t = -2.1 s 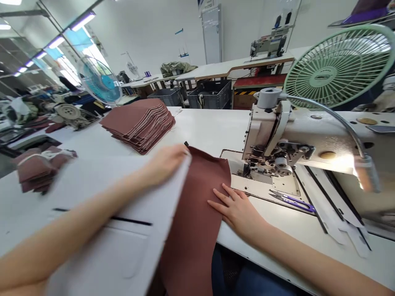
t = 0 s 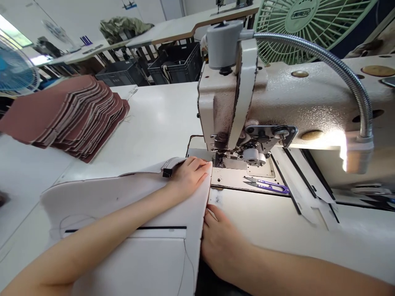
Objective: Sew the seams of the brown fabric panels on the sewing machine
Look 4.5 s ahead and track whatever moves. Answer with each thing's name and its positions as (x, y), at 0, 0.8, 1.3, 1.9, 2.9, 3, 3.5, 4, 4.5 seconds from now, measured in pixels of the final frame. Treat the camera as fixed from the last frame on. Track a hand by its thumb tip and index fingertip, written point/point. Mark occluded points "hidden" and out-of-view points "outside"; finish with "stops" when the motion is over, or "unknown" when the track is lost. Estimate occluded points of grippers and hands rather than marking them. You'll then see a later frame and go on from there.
brown pointed fabric panel: (128, 174) (141, 167) (141, 167) (144, 163) (172, 137) (173, 134) (208, 246) (215, 225) (213, 211)
white-backed fabric panel with zipper: (127, 233) (142, 223) (142, 223) (145, 218) (151, 197) (152, 193) (156, 182) (158, 173) (155, 161)
left hand: (205, 171)/(212, 165) (216, 166)/(219, 163) (215, 169)/(219, 166) (214, 168)/(216, 162) (194, 263)/(215, 208) (186, 249)/(216, 207) (193, 217)/(218, 198) (198, 202)/(220, 188) (200, 189)/(212, 191)
right hand: (199, 246)/(191, 233) (211, 235)/(207, 232) (211, 234)/(204, 229) (216, 226)/(211, 225) (205, 246)/(203, 229) (204, 256)/(199, 232) (215, 231)/(207, 216) (224, 240)/(211, 207) (221, 220)/(215, 201)

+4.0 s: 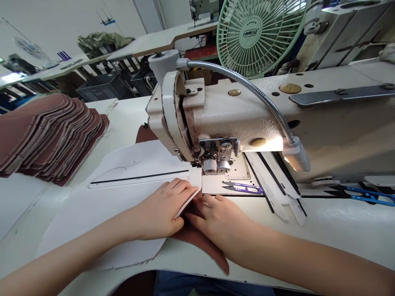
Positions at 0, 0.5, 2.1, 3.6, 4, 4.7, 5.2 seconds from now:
brown pointed fabric panel: (196, 237) (194, 222) (144, 113) (128, 116) (122, 116) (115, 119) (123, 118)
white-backed fabric panel with zipper: (133, 191) (129, 179) (119, 174) (128, 173) (132, 167) (137, 168) (147, 164)
left hand: (175, 215)/(198, 197) (177, 202)/(190, 202) (185, 181)/(194, 183) (186, 180)/(196, 178) (189, 177)/(197, 174) (189, 177)/(196, 176) (182, 134)/(180, 125)
right hand: (205, 251)/(191, 218) (203, 230)/(196, 211) (197, 188)/(192, 188) (208, 181)/(200, 177) (208, 182)/(198, 177) (204, 184)/(198, 179) (201, 190)/(193, 187)

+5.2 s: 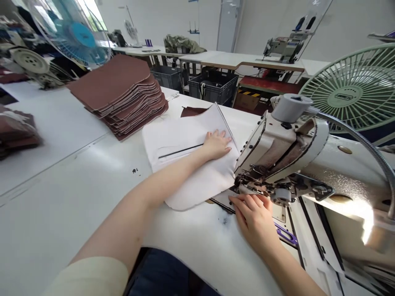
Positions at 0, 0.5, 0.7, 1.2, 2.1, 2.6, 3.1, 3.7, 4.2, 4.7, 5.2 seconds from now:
brown pointed fabric panel: (193, 112) (176, 146) (178, 158) (176, 168) (178, 168) (175, 166) (173, 168) (192, 173) (196, 173) (189, 170) (184, 167)
white-backed fabric panel with zipper: (188, 156) (137, 219) (122, 235) (155, 222) (159, 216) (152, 216) (150, 227) (177, 218) (185, 217) (176, 214) (168, 215)
narrow white strip with black edge: (309, 243) (309, 243) (309, 243) (309, 243) (308, 227) (324, 256) outside (222, 257) (224, 260) (223, 264) (220, 267)
left hand: (231, 147)/(231, 138) (189, 221)/(203, 203) (197, 195)/(209, 183) (221, 194)/(235, 188) (212, 216)/(228, 224) (237, 250)/(226, 223) (223, 220)/(221, 220) (219, 201)/(219, 202) (223, 211)/(223, 210) (226, 199)/(233, 195) (227, 199)/(234, 193)
right hand: (237, 205)/(229, 198) (233, 215)/(218, 205) (214, 224)/(200, 217) (227, 227)/(225, 230) (279, 211)/(281, 214) (316, 242)/(323, 257) outside (229, 232)/(222, 221) (232, 227)/(224, 218) (232, 227)/(225, 223) (234, 223)/(226, 222)

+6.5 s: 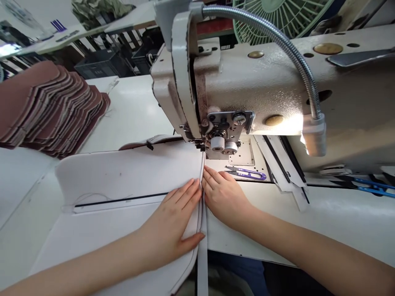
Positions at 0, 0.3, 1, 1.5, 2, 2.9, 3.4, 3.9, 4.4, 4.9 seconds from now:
brown pointed fabric panel: (139, 145) (141, 140) (145, 137) (147, 124) (144, 113) (146, 97) (148, 91) hidden hidden hidden
white-backed fabric panel with zipper: (130, 210) (124, 207) (132, 200) (132, 183) (134, 169) (131, 152) (129, 143) (125, 146) (125, 151) (126, 153)
narrow white strip with black edge: (202, 238) (194, 247) (193, 245) (197, 229) (196, 211) (195, 189) (197, 181) (199, 181) hidden hidden
left hand: (201, 239)/(205, 201) (174, 269)/(197, 234) (166, 237)/(202, 204) (179, 216)/(201, 188) (186, 199)/(201, 177) (190, 181)/(198, 169) (188, 171)/(198, 161) unknown
right hand: (205, 188)/(200, 177) (200, 216)/(193, 202) (198, 221)/(193, 212) (198, 212)/(194, 202) (200, 204)/(194, 192) (198, 204)/(192, 191) (201, 188)/(195, 179) (203, 177)/(199, 172) (204, 176)/(197, 176) (201, 178)/(195, 175)

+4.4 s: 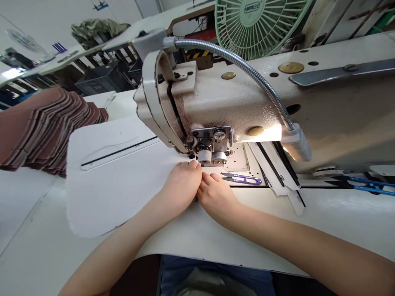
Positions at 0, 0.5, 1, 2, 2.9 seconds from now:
brown pointed fabric panel: hidden hidden hidden (118, 99) (106, 106)
white-backed fabric panel with zipper: (122, 166) (123, 168) (129, 164) (134, 156) (139, 163)
narrow white strip with black edge: hidden hidden hidden (148, 88) (151, 105)
left hand: (190, 173)/(194, 176) (184, 179)/(193, 180) (188, 170)/(195, 175) (192, 171)/(199, 171) (97, 185)/(76, 177)
right hand: (201, 184)/(195, 185) (198, 187)/(192, 184) (200, 179)/(195, 174) (203, 181)/(191, 183) (200, 183)/(190, 186)

